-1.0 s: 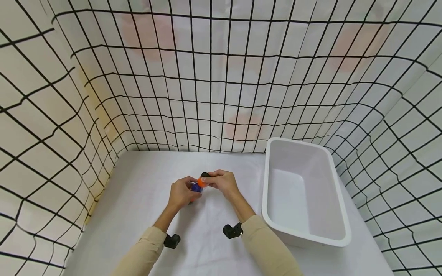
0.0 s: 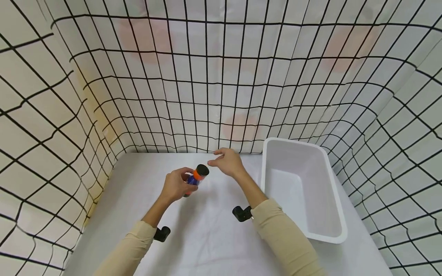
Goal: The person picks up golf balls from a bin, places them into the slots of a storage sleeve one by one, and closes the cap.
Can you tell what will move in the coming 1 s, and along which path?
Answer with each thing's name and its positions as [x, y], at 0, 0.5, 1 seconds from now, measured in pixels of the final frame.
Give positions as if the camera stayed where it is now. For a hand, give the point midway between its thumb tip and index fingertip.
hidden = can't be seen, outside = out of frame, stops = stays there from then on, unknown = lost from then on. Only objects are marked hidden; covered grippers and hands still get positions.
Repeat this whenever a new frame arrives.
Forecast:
clear golf ball sleeve with black cap and orange and blue balls: [195, 179] [197, 177] [205, 182]
left hand: [200, 180] [202, 176] [209, 180]
right hand: [214, 158] [250, 144] [278, 146]

